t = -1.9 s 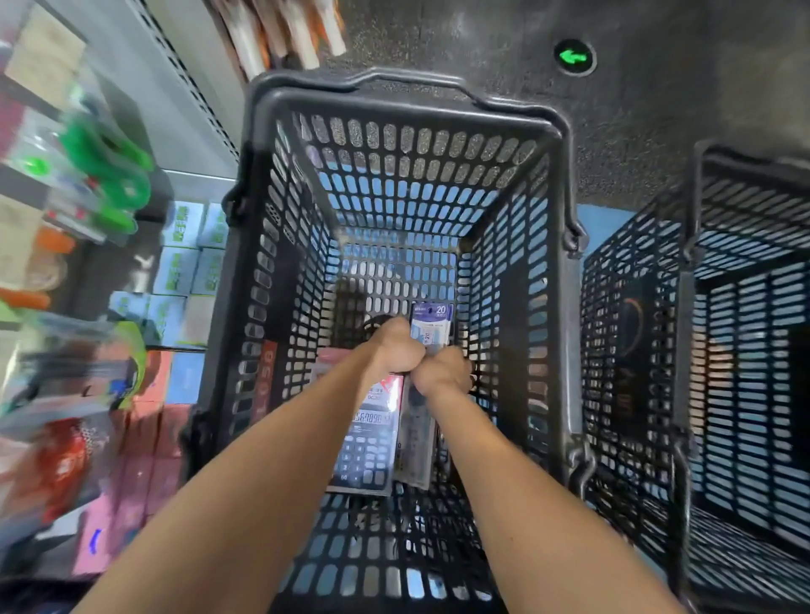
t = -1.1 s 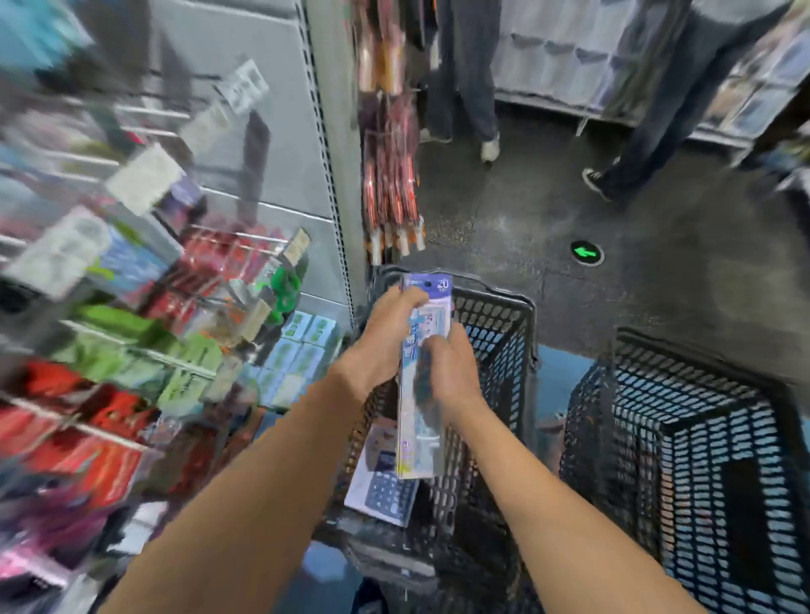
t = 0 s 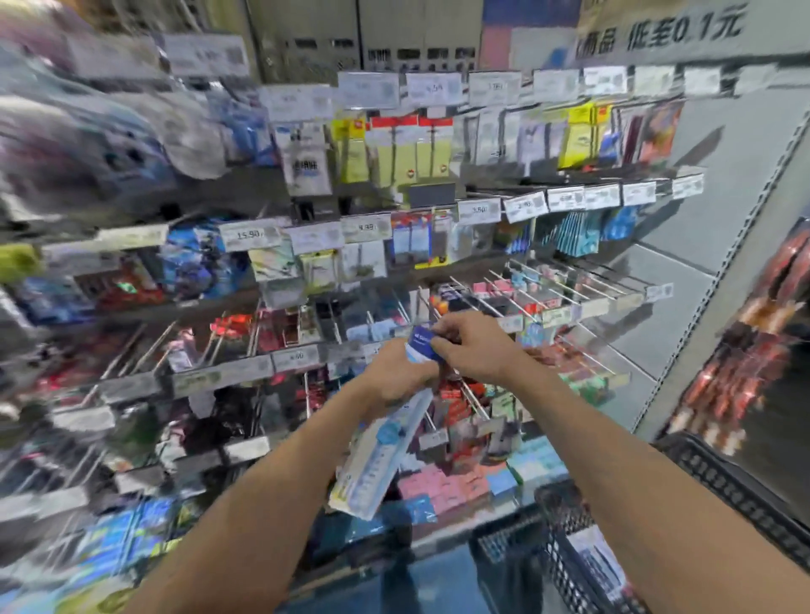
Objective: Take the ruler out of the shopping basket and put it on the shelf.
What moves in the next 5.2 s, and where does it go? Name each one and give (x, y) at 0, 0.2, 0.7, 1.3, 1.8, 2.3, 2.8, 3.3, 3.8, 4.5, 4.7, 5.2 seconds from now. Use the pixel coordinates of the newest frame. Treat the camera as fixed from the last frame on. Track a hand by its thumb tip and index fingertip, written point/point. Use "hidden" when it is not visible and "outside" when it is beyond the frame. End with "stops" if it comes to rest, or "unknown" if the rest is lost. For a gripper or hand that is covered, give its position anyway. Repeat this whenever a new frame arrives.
packaged blue rulers: (390, 430) (347, 437) (339, 457) (309, 478) (324, 441) (341, 420) (338, 422) (337, 424) (339, 411) (336, 398) (339, 392) (341, 390)
12.90 price tag holder: hidden hidden hidden hidden hidden (342, 342) (342, 339) (333, 360) (340, 343) (338, 347) (339, 343) (334, 337)
left hand: (434, 376)/(429, 375) (401, 388)/(392, 387) (373, 420)/(375, 419) (335, 420)/(339, 432) (346, 385)/(349, 393) (342, 377)/(347, 383) (341, 386)/(342, 384) (340, 387)/(337, 381) (324, 378)/(342, 387) (336, 373)/(334, 372) (333, 368)/(331, 368) (338, 365)/(331, 368)
right hand: (436, 340)/(434, 349) (401, 353)/(410, 361) (369, 364)/(380, 368) (344, 384)/(345, 383) (353, 359)/(343, 343) (354, 356)/(341, 344) (355, 350)/(348, 346) (329, 363)/(344, 375) (344, 365)/(334, 344) (356, 356)/(345, 345) (361, 351)/(344, 332) (362, 344)/(344, 323)

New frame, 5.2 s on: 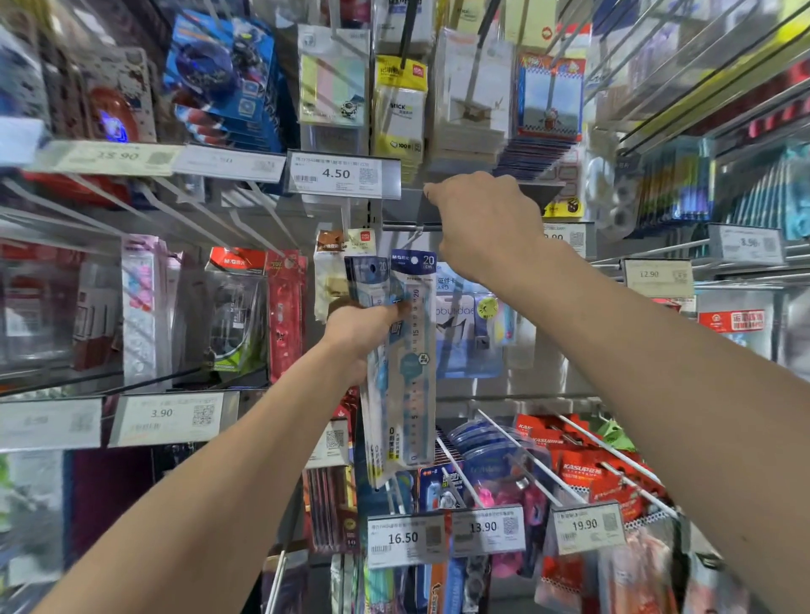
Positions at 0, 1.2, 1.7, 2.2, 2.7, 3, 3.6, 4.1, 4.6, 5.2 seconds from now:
packaged blue rulers: (402, 363) (388, 354) (394, 393) (385, 373) (403, 382) (402, 376) (390, 362) (397, 365) (361, 375) (377, 384)
left hand: (407, 304)/(393, 311) (385, 309)/(348, 354) (402, 292)/(421, 337) (386, 272)/(394, 302) (398, 258)/(400, 300) (400, 306)/(398, 303) (412, 293)/(391, 295) (407, 294)/(366, 321) (362, 282)/(363, 326) (390, 298)/(394, 319)
right hand: (471, 220)/(442, 182) (460, 224)/(443, 201) (462, 224)/(442, 204) (460, 230)/(440, 208) (422, 239)/(420, 199) (425, 238)/(426, 193) (431, 219)/(425, 199) (436, 223)/(426, 209) (448, 240)/(434, 220) (421, 253)/(422, 198)

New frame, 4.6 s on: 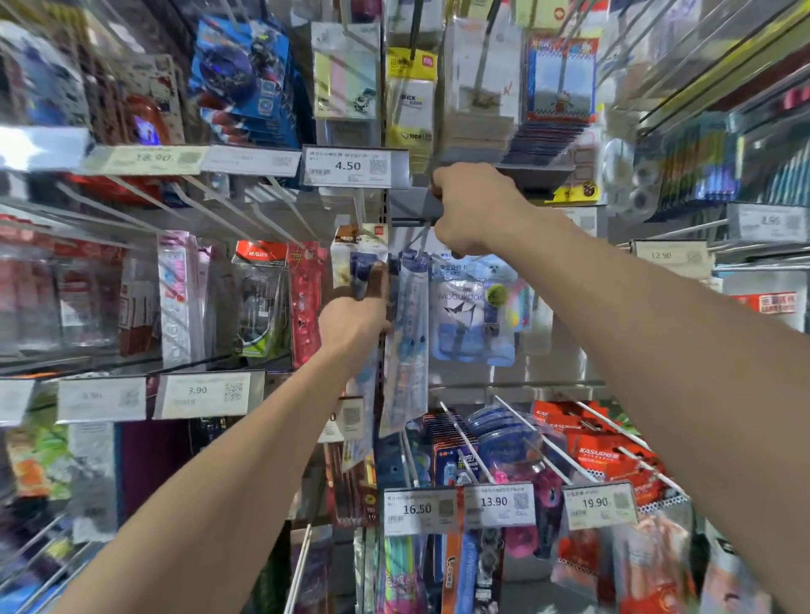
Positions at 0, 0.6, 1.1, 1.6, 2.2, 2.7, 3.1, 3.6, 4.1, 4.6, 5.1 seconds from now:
packaged blue rulers: (377, 354) (392, 360) (399, 366) (396, 363) (404, 348) (410, 355) (381, 393) (406, 345) (409, 351) (407, 343) (402, 327)
12.90 price tag holder: (419, 204) (420, 196) (420, 197) (422, 196) (419, 198) (420, 200) (423, 199) (421, 199) (420, 200) (419, 201) (425, 221)
left hand: (376, 266)/(379, 308) (401, 279)/(406, 300) (405, 281)/(426, 296) (401, 302)/(408, 307) (416, 285)/(409, 297) (423, 285)/(396, 318) (393, 300)/(380, 309) (430, 261)/(424, 295) (437, 287)/(439, 304) (424, 288)/(397, 310) (399, 339)/(386, 341)
right hand: (457, 222)/(444, 203) (431, 236)/(431, 182) (427, 234)/(434, 181) (439, 242)/(438, 193) (450, 213)/(440, 203) (460, 224)/(448, 212) (466, 224)/(451, 210) (453, 213)/(444, 208) (447, 216)/(438, 205) (446, 220)/(443, 195) (460, 337)/(453, 332)

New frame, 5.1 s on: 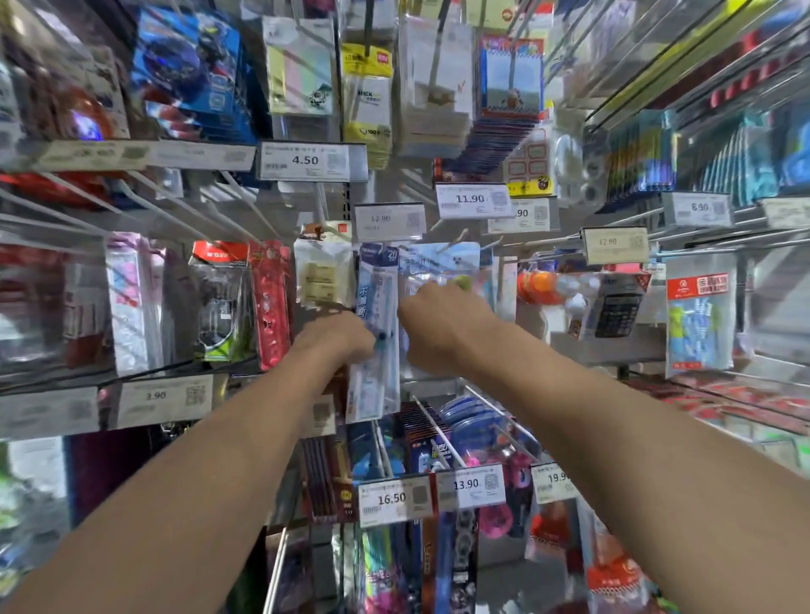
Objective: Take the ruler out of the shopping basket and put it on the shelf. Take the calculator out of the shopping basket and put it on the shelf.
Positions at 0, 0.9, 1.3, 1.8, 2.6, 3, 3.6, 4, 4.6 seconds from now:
left hand: (368, 338)/(355, 341) (502, 373)/(486, 369) (803, 322)/(770, 306) outside outside outside outside outside outside
right hand: (425, 332)/(419, 328) (510, 366)/(528, 366) outside unknown

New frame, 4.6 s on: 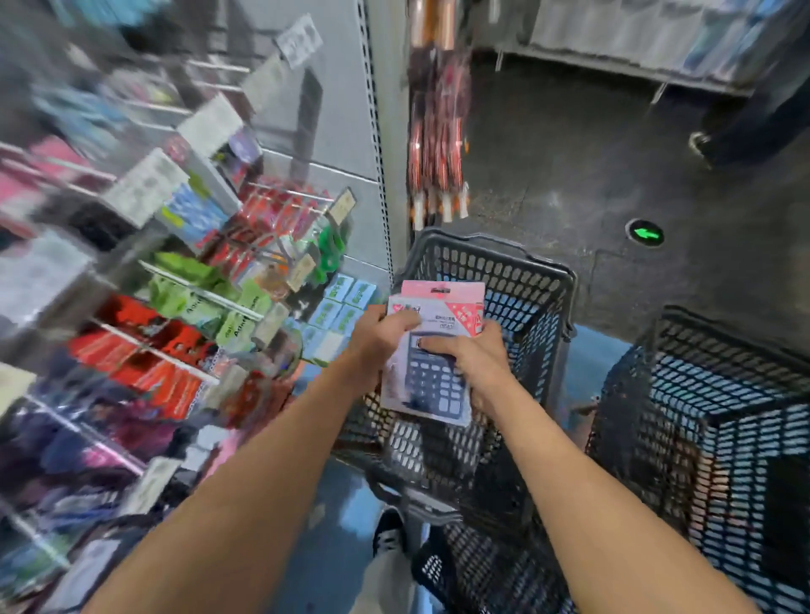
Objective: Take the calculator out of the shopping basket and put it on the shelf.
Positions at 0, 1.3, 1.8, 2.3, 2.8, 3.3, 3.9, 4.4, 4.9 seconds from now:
calculator in pink-topped box: (430, 361) (104, 331) (62, 266) (84, 244) (121, 293) (128, 297) (144, 318) (163, 308) (170, 294)
calculator in red-topped box: (451, 304) outside (110, 302) (139, 210) (120, 199) (131, 190) (74, 156) (79, 185) (37, 160)
28.90 price tag holder: hidden hidden hidden hidden (102, 161) (102, 161) (61, 134) (62, 131) (81, 148)
left hand: (418, 325)/(422, 327) (67, 274)/(72, 255) outside/(39, 188) outside/(70, 178) (102, 237)/(117, 215) (106, 270)/(132, 235) (132, 292)/(54, 163) (154, 296)/(63, 168) (173, 296)/(69, 178)
right hand: (427, 351)/(450, 332) (271, 274)/(266, 279) (262, 252)/(255, 272) (263, 232)/(252, 235) (249, 228)/(240, 230) (255, 229)/(243, 222) (226, 227)/(207, 219) (214, 238)/(190, 227) (192, 231)/(163, 223)

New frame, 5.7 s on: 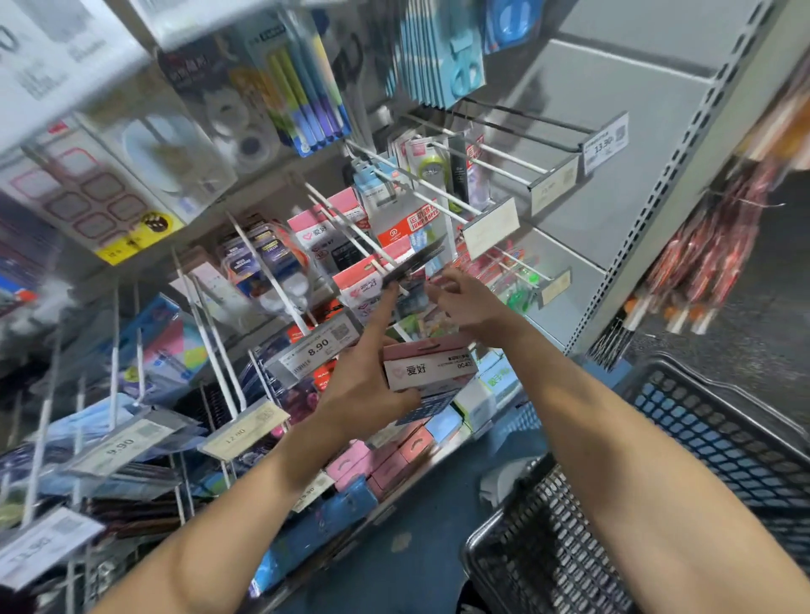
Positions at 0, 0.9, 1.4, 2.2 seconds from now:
calculator in pink-topped box: (428, 377) (456, 339) (432, 324) (393, 302)
28.90 price tag holder: (414, 262) (420, 265) (418, 263) (423, 280)
left hand: (420, 391)/(391, 281) (448, 389)/(400, 283) (433, 378)/(392, 284) (422, 363)/(379, 283)
right hand: (425, 284)/(433, 288) (484, 353)/(464, 316) (450, 330)/(434, 311) (415, 307)/(415, 285)

